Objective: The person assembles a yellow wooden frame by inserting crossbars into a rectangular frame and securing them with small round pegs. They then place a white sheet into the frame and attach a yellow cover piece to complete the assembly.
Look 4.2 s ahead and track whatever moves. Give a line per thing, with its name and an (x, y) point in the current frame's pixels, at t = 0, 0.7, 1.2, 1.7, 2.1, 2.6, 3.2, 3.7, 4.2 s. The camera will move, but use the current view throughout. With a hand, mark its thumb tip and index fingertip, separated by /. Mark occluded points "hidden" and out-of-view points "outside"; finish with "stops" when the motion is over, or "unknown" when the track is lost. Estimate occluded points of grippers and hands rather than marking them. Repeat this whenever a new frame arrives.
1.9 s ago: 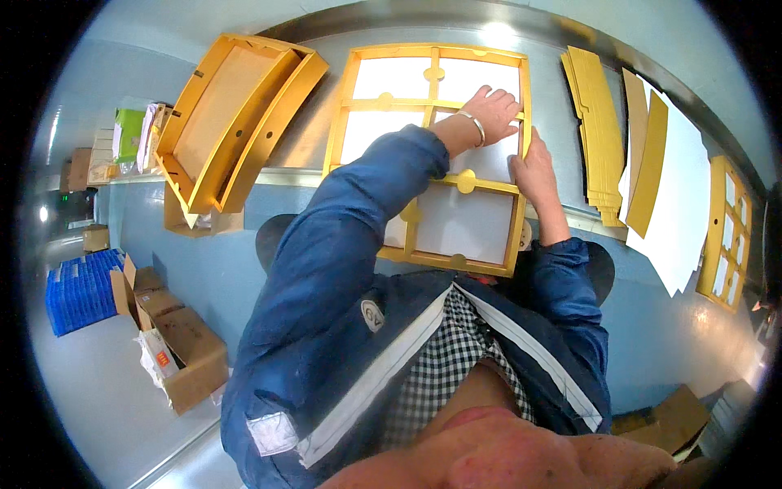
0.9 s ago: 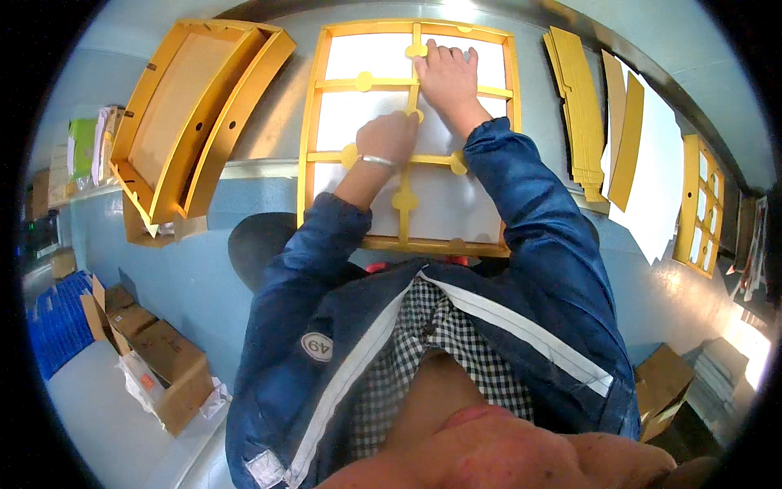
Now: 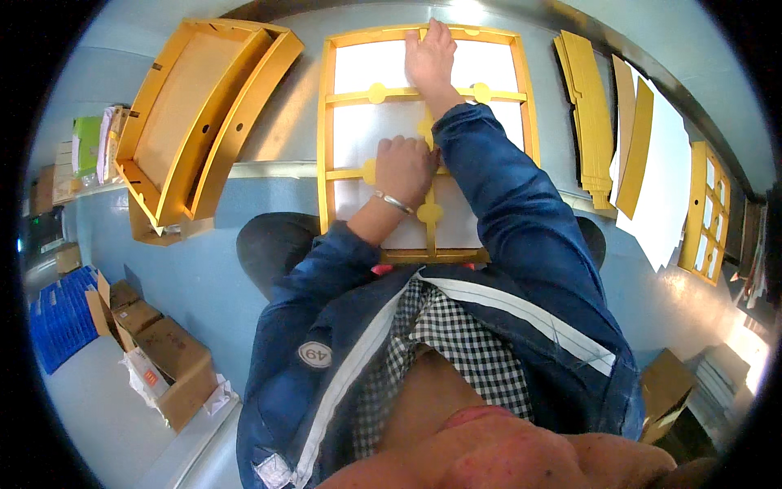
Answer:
left hand: (433, 157)/(422, 156) (408, 178)/(401, 153) (433, 176)/(422, 149) (401, 162)/(384, 132) (432, 99)/(418, 77) (430, 93)/(414, 83) (423, 99)/(413, 89) (419, 100)/(411, 76) (433, 170)/(422, 163)
right hand: (410, 34)/(437, 22) (447, 164)/(447, 138) (420, 144)/(438, 144) (440, 101)/(448, 106) (454, 88)/(447, 84) (448, 90)/(446, 88) (430, 84)/(430, 83) (441, 74)/(441, 72) (420, 107)/(427, 106)

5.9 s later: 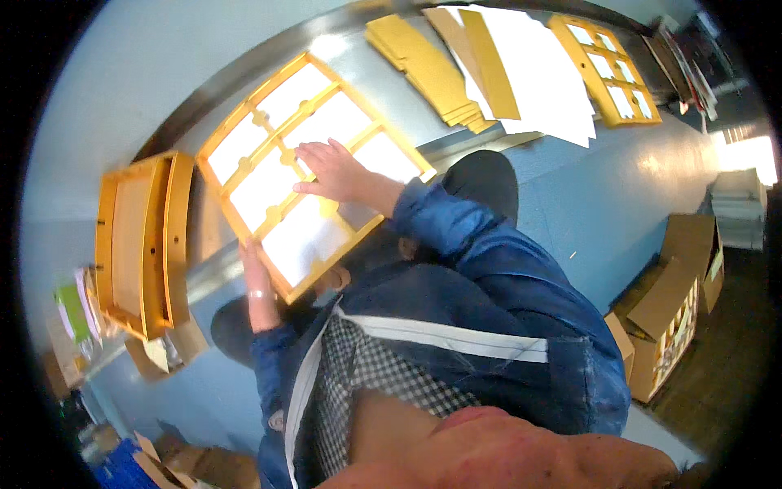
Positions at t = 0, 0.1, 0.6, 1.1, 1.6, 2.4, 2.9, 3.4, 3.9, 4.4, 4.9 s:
yellow tray with dividers: (305, 169) (305, 171) (500, 136) (611, 74) (610, 68) (648, 108) stops
yellow tray without dividers: (129, 248) (129, 248) (129, 248) (129, 248) (129, 248) (137, 253) (197, 165) (356, 151) (319, 166) stops
gold cardboard divider strip: (490, 65) (490, 65) (490, 65) (490, 65) (490, 65) (490, 65) (490, 65) (490, 65) (490, 65) (494, 60) (462, 64)
tan cardboard strip: (456, 46) (456, 46) (456, 46) (456, 46) (456, 46) (456, 46) (456, 46) (456, 46) (456, 46) (459, 46) (455, 93)
left hand: (251, 238)/(250, 235) (266, 258)/(265, 248) (259, 225)/(268, 210) (453, 131)/(425, 95) (194, 255)/(175, 246) (163, 266)/(153, 271) (260, 180)/(239, 184) (282, 211)/(255, 196) (264, 228)/(256, 227) (266, 215)/(241, 201) (279, 220)/(257, 201)
right hand: (303, 186)/(306, 145) (350, 148)/(363, 110) (514, 178)/(482, 156) (630, 132)/(620, 122) (627, 118)/(635, 117) (544, 103)/(538, 98) (282, 137)/(303, 112) (430, 137)/(435, 123) (476, 107)/(494, 82) (481, 108)/(505, 91) (457, 112)/(476, 78)

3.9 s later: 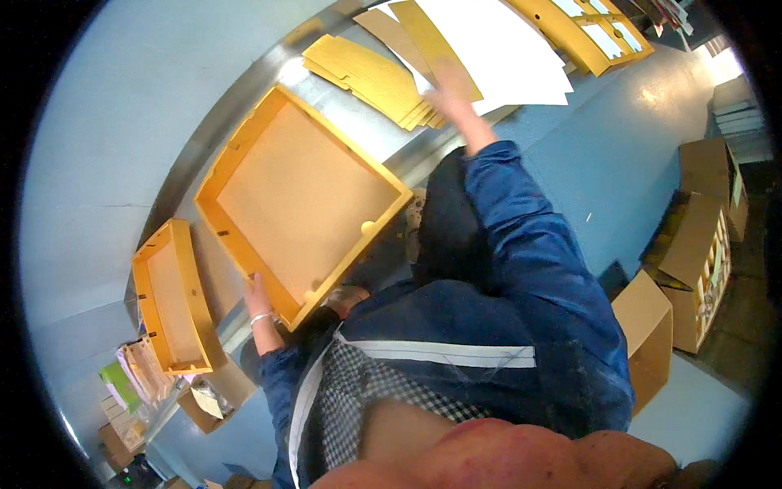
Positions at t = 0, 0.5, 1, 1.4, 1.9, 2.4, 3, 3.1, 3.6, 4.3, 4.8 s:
white liner sheets: (501, 51) (501, 51) (501, 51) (474, 54) (476, 53) (459, 70) (430, 140) (409, 143) (211, 197) (218, 403) (163, 409)
gold cardboard divider strip: (437, 46) (422, 44) (375, 63) (374, 71) stops
tan cardboard strip: (398, 40) (388, 42) (396, 91) (435, 119) (435, 119) hidden hidden hidden hidden hidden hidden
left hand: (258, 273)/(253, 273) (249, 265)/(223, 259) (260, 266)/(236, 255) (266, 260)/(243, 248) (265, 270)/(243, 258) (262, 170)/(301, 148) (343, 188)/(346, 160) (321, 191)/(322, 166) (219, 315)/(199, 283) (185, 464)/(121, 440) unknown
right hand: (420, 98)/(431, 66) (428, 97)/(450, 70) (401, 110)/(411, 69) (462, 111)/(457, 85) (482, 109)/(482, 95) (441, 113)/(436, 104) (530, 106)/(528, 114) (517, 99)/(521, 105) (375, 90)/(395, 37) (191, 412)/(182, 315) (247, 140)/(285, 53)

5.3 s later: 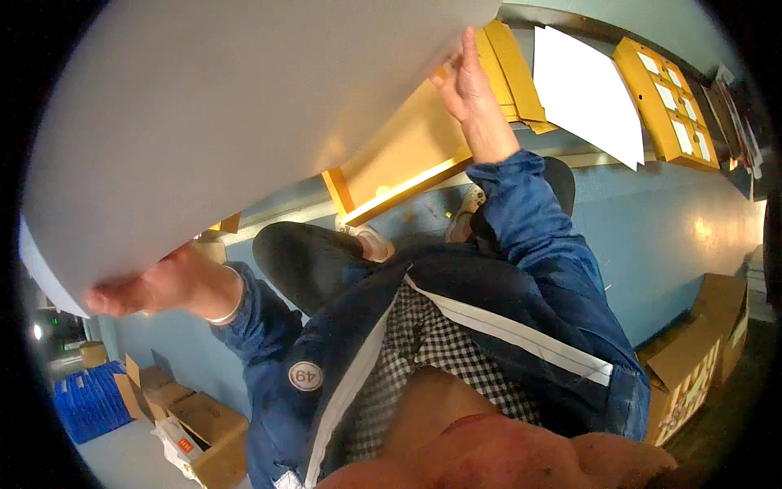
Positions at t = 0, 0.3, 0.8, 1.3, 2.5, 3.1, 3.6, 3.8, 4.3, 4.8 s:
yellow tray without dividers: (403, 153) (403, 153) (403, 153) (403, 153) (403, 153) (403, 153) (403, 153) (403, 153) (389, 96) (384, 105)
white liner sheets: (220, 122) (258, 116) (275, 178) (318, 165) (398, 120) (391, 125) (386, 110) stops
left hand: (100, 301)/(86, 238) (102, 247)/(84, 262) (140, 251)/(141, 249) (183, 180)/(198, 172) (310, 83)/(308, 89) (326, 135)/(309, 125) (347, 221)/(324, 189) (348, 205)/(341, 180) (352, 197)/(342, 170) (360, 193)/(346, 173)
right hand: (466, 34)/(449, 29) (459, 43)/(421, 32) (375, 209)/(375, 219) (396, 125)/(408, 136) (482, 90)/(493, 112) (465, 110)/(486, 106) (479, 159)/(477, 117) (477, 142)/(478, 113) (470, 133)/(474, 103) (461, 142)/(468, 114)

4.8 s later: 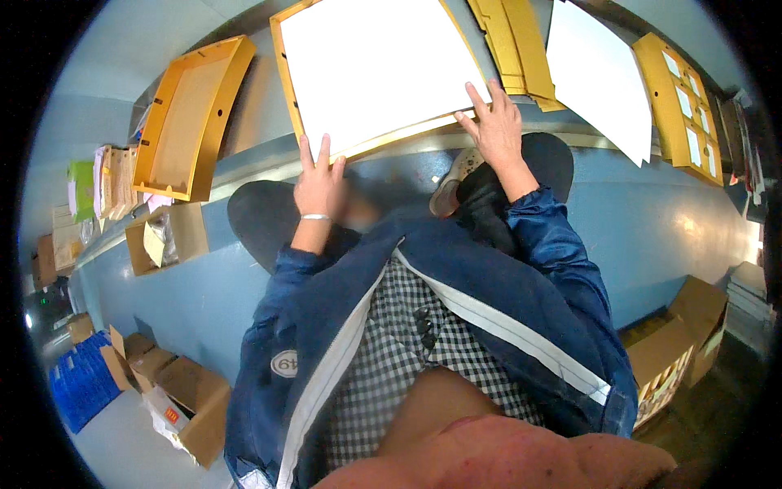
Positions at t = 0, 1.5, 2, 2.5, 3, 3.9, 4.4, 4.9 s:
white liner sheets: (379, 67) (395, 49) stops
gold cardboard divider strip: (529, 43) (524, 23) (527, 8) (358, 73) (337, 135) (343, 95) (350, 114) (353, 126)
left hand: (341, 159)/(327, 136) (293, 96)/(293, 100) (364, 143)/(363, 150) (421, 121)/(419, 107) (397, 167)/(397, 160) (385, 148)/(379, 132) (369, 148)/(350, 114) (367, 154)/(364, 135)
right hand: (460, 111)/(472, 81) (512, 52)/(538, 46) (528, 66)/(559, 40) (447, 145)/(454, 99) (418, 166)/(415, 151) (370, 93)/(367, 78) (368, 125)/(358, 97) (374, 123)/(367, 108)

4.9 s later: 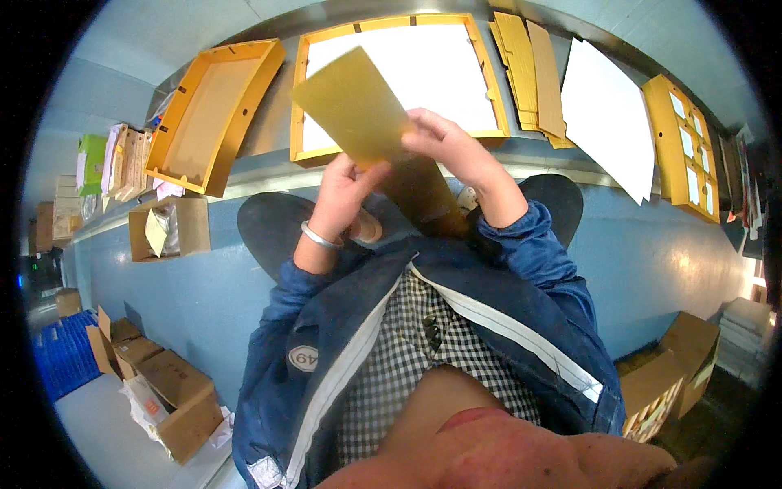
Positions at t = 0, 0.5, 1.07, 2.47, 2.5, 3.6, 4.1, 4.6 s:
gold cardboard divider strip: (379, 141) (396, 148) (399, 99) (395, 109) (393, 106) (365, 154) (395, 147) (434, 136)
left hand: (388, 168)/(387, 150) (371, 153)/(382, 116) (375, 121)/(380, 110) (382, 125)/(389, 100) (381, 123)/(388, 100) (356, 174)/(354, 145) (339, 173)/(339, 145) (353, 170)/(345, 105)
right hand: (401, 140)/(394, 126) (414, 120)/(385, 121) (428, 94)/(421, 99) (438, 124)/(409, 120) (438, 123)/(410, 120) (455, 152)/(448, 135) (483, 150)/(478, 135) (454, 137)/(460, 132)

